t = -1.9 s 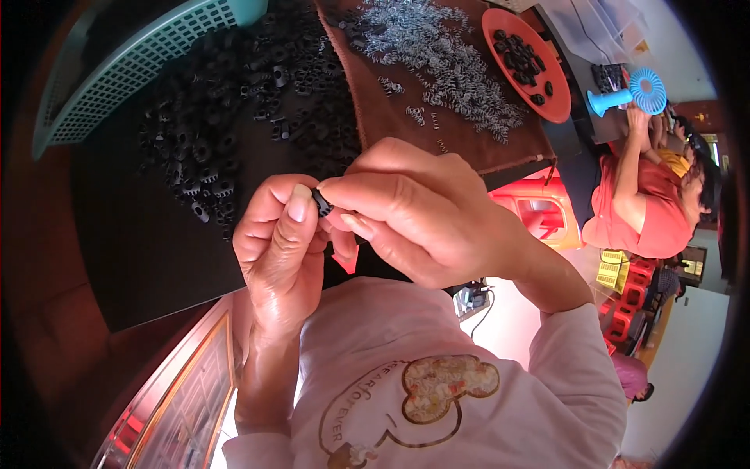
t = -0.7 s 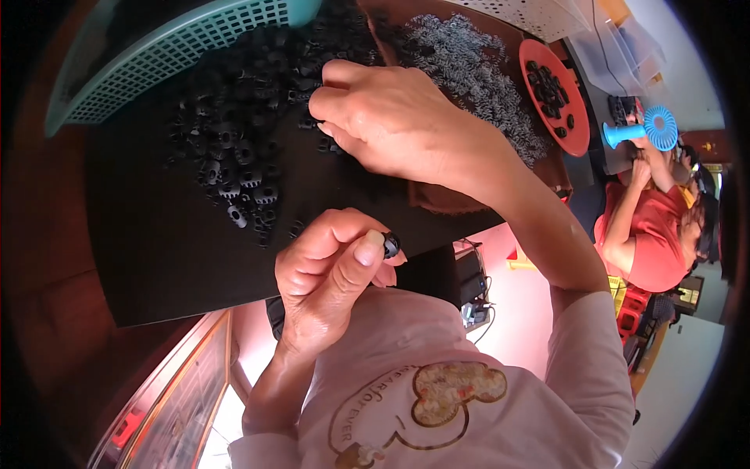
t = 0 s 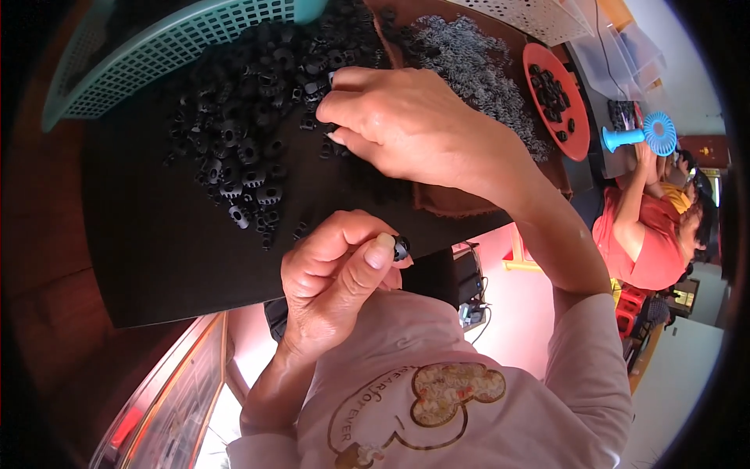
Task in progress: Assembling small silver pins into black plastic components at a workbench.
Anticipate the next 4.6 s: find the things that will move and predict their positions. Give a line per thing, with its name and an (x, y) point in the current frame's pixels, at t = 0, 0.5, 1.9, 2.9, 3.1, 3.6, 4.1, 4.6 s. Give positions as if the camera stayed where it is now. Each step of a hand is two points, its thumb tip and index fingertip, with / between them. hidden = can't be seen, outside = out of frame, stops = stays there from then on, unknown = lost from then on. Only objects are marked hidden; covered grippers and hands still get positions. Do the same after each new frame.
black plastic cord-lock housing: (401, 247) (400, 248) (350, 229) (372, 236) (376, 237) (374, 241) (383, 244) (389, 239)
left hand: (384, 245)/(394, 245) (385, 244)/(394, 243) (333, 236)/(346, 216) (351, 236)/(370, 229) (353, 233)/(371, 229) (352, 235)/(374, 232) (370, 240)/(382, 240) (371, 235)/(380, 235)
right hand: (359, 130)/(348, 124) (346, 132)/(344, 125) (413, 240)/(422, 215) (424, 234)/(422, 230) (422, 246)/(415, 232) (421, 243)/(413, 237) (411, 249)/(414, 239) (409, 243)/(411, 237)

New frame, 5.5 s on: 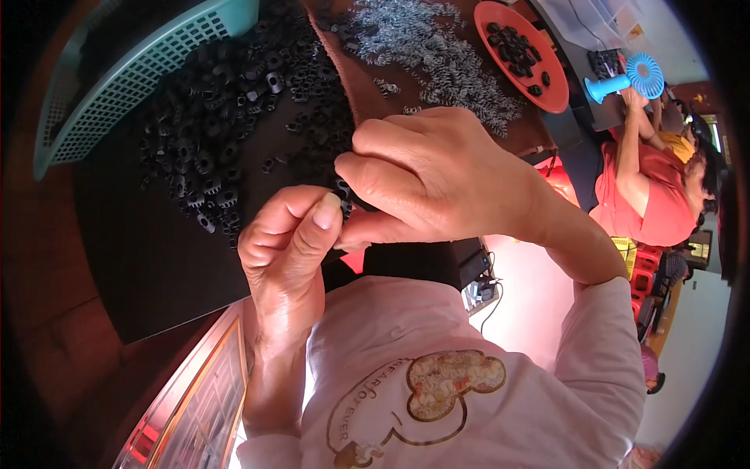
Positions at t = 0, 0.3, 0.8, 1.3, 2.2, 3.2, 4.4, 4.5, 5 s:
black plastic cord-lock housing: (345, 211) (347, 209) (349, 212) (358, 228) hidden hidden hidden hidden hidden
left hand: (322, 209)/(338, 206) (323, 205)/(339, 204) (327, 211)/(341, 211) (339, 222)/(353, 216) (350, 227)/(366, 241) (393, 255)/(383, 265) (314, 217)/(326, 205) (300, 218)/(318, 199) (299, 220)/(321, 209)
right hand: (365, 231)/(357, 171) (358, 211)/(376, 186) (357, 213)/(378, 182) (365, 227)/(394, 213) (510, 65)/(505, 53) (267, 195)/(241, 202) (342, 227)/(296, 189) (355, 210)/(314, 166) (452, 100)/(439, 91)

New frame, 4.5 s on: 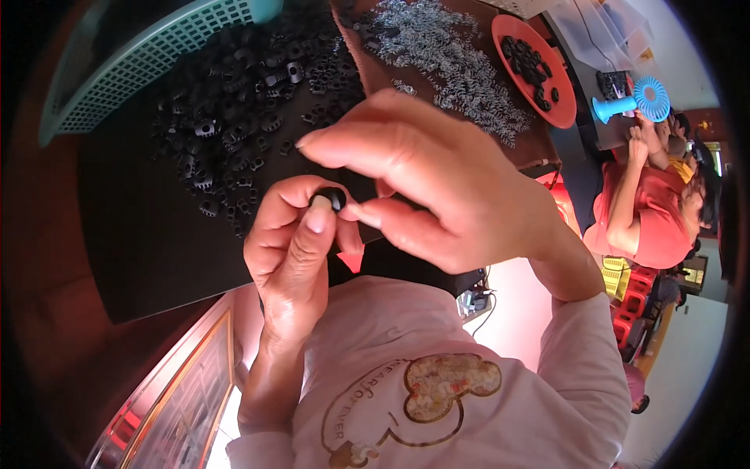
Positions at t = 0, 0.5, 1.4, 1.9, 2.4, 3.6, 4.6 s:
black plastic cord-lock housing: (330, 198) (332, 207) (334, 199) (333, 200) (320, 193) (351, 216) (324, 193)
small silver coil spring: (457, 149) (457, 149) (419, 163) (352, 192) hidden hidden hidden
left hand: (310, 205)/(330, 189) (309, 208)/(331, 199) (312, 200)/(334, 198) (310, 200)/(333, 186) (291, 200)/(323, 185) (335, 218)/(352, 210) (293, 193)/(320, 183)
right hand: (367, 202)/(334, 152) (465, 105)/(454, 96) (434, 167)/(430, 159) (374, 194)/(373, 187) (338, 193)/(334, 164) (304, 125)/(296, 118) (376, 170)/(369, 155)

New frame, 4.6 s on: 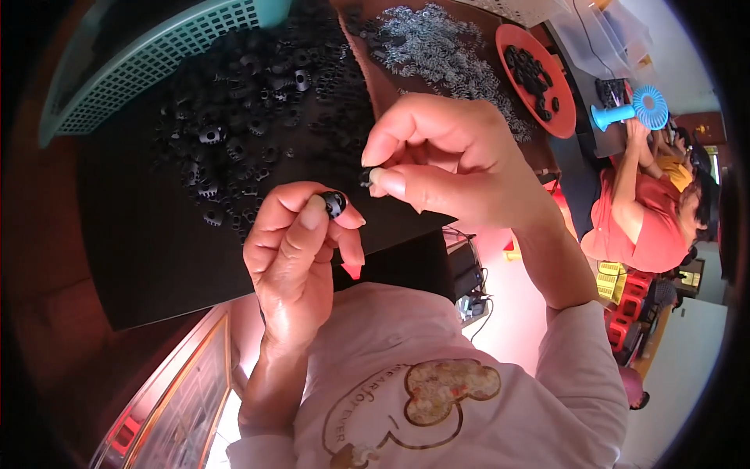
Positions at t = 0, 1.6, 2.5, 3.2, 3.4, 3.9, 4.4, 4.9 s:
black plastic cord-lock housing: (333, 204) (381, 219) (372, 224) (364, 209) (363, 204) (375, 213) stops
small black plastic plunger: (367, 178) (390, 201) (389, 214) (376, 182) (374, 180) (384, 200) stops
left hand: (302, 204)/(328, 194) (366, 217)/(372, 216) (361, 227)/(369, 213) (354, 217)/(367, 209) (352, 212)/(365, 207) (368, 215)/(373, 214) (370, 217)/(377, 217) (373, 215)/(378, 207)
right hand: (385, 182)/(378, 167) (402, 198)/(402, 196) (400, 217)/(402, 215) (391, 197)/(393, 197) (381, 193)/(387, 188) (401, 204)/(414, 205) (402, 206)/(414, 209) (401, 201)/(413, 203)

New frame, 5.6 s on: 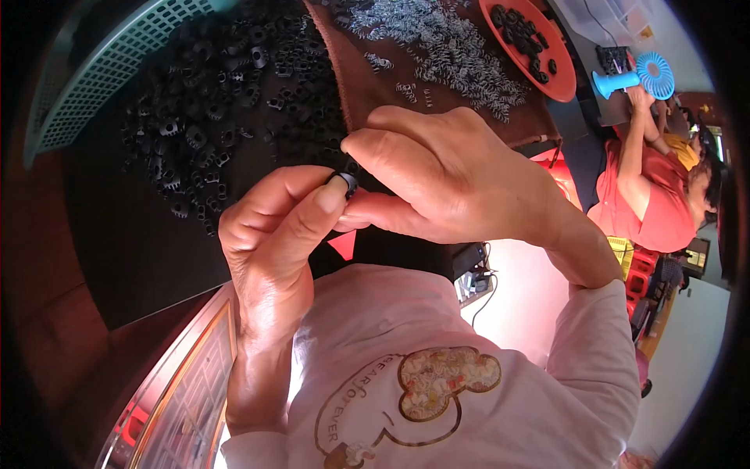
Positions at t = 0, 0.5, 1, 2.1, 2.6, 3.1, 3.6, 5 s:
black plastic cord-lock housing: (346, 183) (341, 169) (329, 171) (330, 180) (335, 190) (337, 194) (339, 197) (337, 187)
small black plastic plunger: hidden hidden hidden (339, 171) (342, 181) (344, 185) hidden hidden
left hand: (330, 186)/(340, 175) (330, 182)/(340, 174) (320, 179)/(334, 177) (313, 184)/(335, 181) (318, 190)/(339, 188) (322, 192)/(339, 192) (324, 194)/(341, 191) (312, 191)/(332, 185)
right hand: (356, 214)/(378, 163) (364, 178)/(356, 140) (343, 187)/(354, 157) (354, 168)/(375, 174) (357, 177)/(377, 189) (364, 184)/(378, 194) (363, 189)/(386, 200) (350, 201)/(370, 159)

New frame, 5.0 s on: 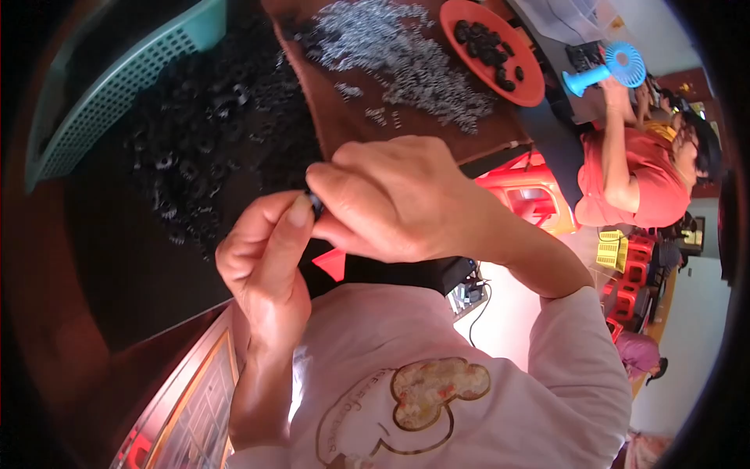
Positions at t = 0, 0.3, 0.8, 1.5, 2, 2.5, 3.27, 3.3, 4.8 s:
black plastic cord-lock housing: (314, 205) (469, 53) hidden hidden hidden hidden hidden hidden hidden
black plastic cord-lock housing: hidden hidden hidden hidden (290, 202) (287, 210) (285, 203) (286, 204) (307, 216)
small silver coil spring: (396, 120) (396, 120) (396, 120) (396, 120) (396, 120) (396, 120) (384, 121) (380, 123) hidden
left hand: (292, 210)/(310, 204) (293, 213)/(324, 204) (337, 238)/(346, 249) (331, 230)/(346, 244) (298, 228)/(275, 188) (280, 224)/(278, 208) (284, 220)/(274, 202) (284, 221)/(275, 203) (303, 231)/(291, 204)
right hand: (328, 217)/(340, 178) (461, 79)/(476, 51) (398, 94)/(386, 73) (245, 165)/(236, 146) (301, 207)/(292, 180) (414, 88)/(407, 85) (396, 127)/(399, 113) (388, 133)/(393, 117) (302, 210)/(309, 201)

